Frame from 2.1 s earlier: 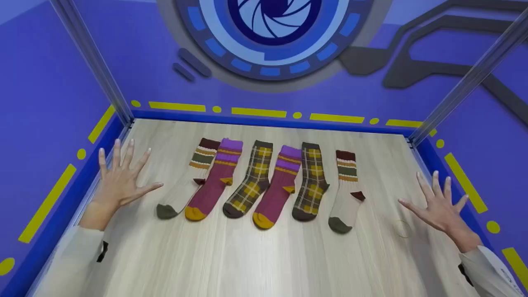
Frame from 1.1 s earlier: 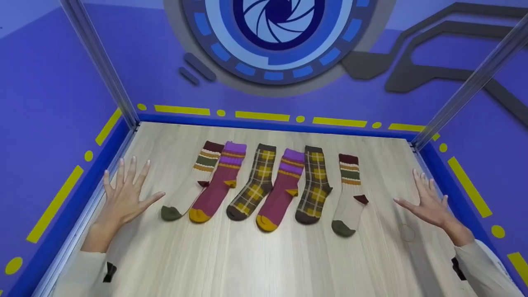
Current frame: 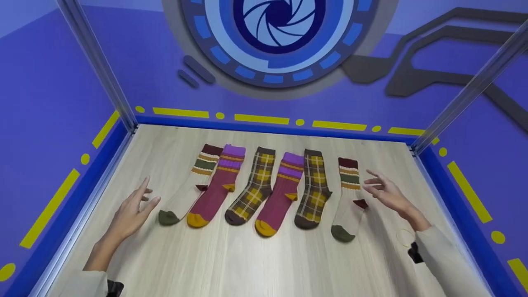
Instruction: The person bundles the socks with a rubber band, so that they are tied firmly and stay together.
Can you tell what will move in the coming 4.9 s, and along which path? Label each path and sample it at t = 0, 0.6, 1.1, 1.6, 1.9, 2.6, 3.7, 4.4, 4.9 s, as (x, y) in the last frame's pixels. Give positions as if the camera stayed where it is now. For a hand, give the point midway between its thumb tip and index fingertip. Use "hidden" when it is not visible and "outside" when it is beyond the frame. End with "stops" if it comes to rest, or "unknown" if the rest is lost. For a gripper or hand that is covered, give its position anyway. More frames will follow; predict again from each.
cream sock with striped cuff: (191, 184) (191, 184) (192, 182) (191, 182) (185, 188) (179, 195) (178, 195) (202, 203) (221, 213)
left hand: (158, 189) (171, 207) (167, 216) (168, 218) (155, 223) (142, 227) (136, 225) (153, 213) (174, 217)
right hand: (367, 180) (312, 171) (247, 173) (205, 181) (202, 188) (216, 172) (217, 168) (248, 175) (274, 193)

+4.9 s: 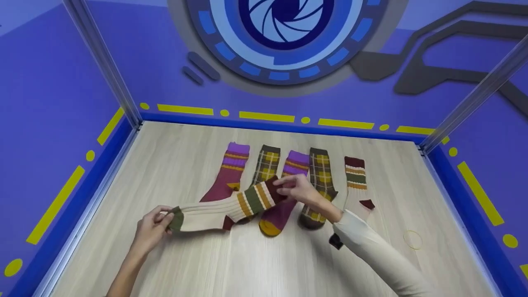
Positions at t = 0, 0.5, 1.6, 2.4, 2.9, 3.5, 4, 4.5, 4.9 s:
cream sock with striped cuff: (225, 213) (257, 248) (288, 261) (283, 260) stops
cream sock with striped cuff: (357, 200) (357, 200) (357, 200) (357, 200) (355, 200) (358, 202) (369, 210) (371, 211) (372, 215)
left hand: (177, 215) (209, 238) (239, 251) (282, 232) (335, 236) (344, 241) (342, 239) (343, 227) (345, 228)
right hand: (279, 192) (312, 231) (338, 253) (366, 202) (362, 181) (365, 186) (386, 199) (397, 186) (395, 189)

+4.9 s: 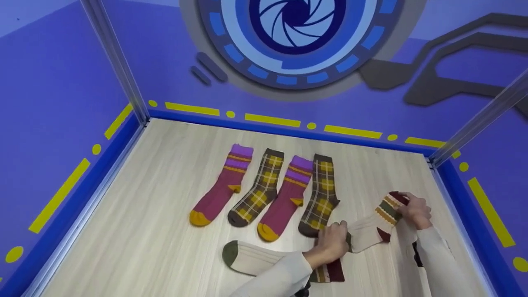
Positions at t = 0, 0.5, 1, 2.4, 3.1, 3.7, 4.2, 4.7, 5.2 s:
cream sock with striped cuff: (374, 227) (374, 230) (365, 223) (282, 265) stops
maroon sock with purple cuff: (225, 185) (225, 185) (225, 185) (225, 185) (225, 185) (225, 185) (225, 185) (224, 184) (217, 194)
left hand: (344, 239) (356, 234) (337, 223) (236, 252) (234, 251) (208, 227) (204, 228) (201, 228) (183, 226)
right hand: (400, 202) (397, 208) (403, 203) (340, 265) (341, 259) (317, 210) (260, 177) (239, 181) (234, 194)

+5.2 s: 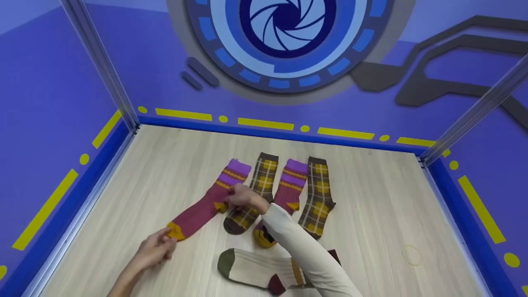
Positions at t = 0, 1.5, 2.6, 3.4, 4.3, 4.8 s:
maroon sock with purple cuff: (212, 201) (203, 210) (214, 213) (253, 229) (281, 271) (281, 270)
left hand: (177, 237) (160, 228) (163, 216) (195, 226) (230, 261) (231, 253)
right hand: (229, 201) (240, 181) (270, 193) (314, 218) (345, 268) (336, 239)

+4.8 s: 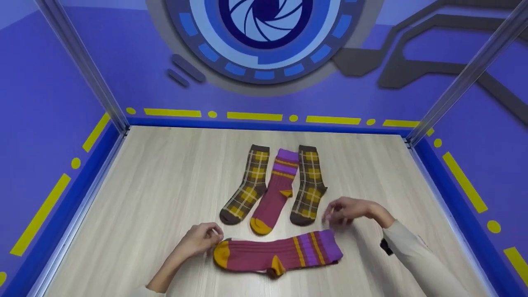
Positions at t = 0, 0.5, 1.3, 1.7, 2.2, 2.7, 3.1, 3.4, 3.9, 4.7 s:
maroon sock with purple cuff: (277, 191) (277, 191) (270, 198) (268, 200) (268, 201) (258, 206) (251, 199) (256, 201) (281, 253) (281, 256)
left hand: (228, 241) (258, 229) (249, 229) (244, 230) (241, 226) (226, 214) (213, 207) (213, 211) (231, 249) (245, 231)
right hand: (329, 220) (294, 171) (291, 185) (295, 171) (293, 176) (296, 174) (302, 176) (308, 181) (333, 234) (332, 204)

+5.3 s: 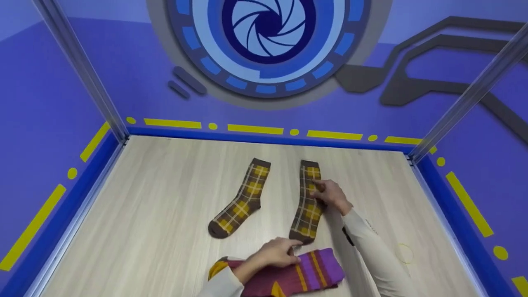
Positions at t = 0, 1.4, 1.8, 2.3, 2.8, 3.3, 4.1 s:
brown and yellow plaid sock: (310, 204) (291, 235) (291, 234) (288, 235) (281, 241) (277, 262) (275, 277)
left hand: (304, 254) (252, 243) (250, 237) (245, 238) (233, 238) (224, 251) (224, 273)
right hand: (315, 188) (321, 220) (327, 212) (334, 220) (333, 221) (333, 245) (330, 264)

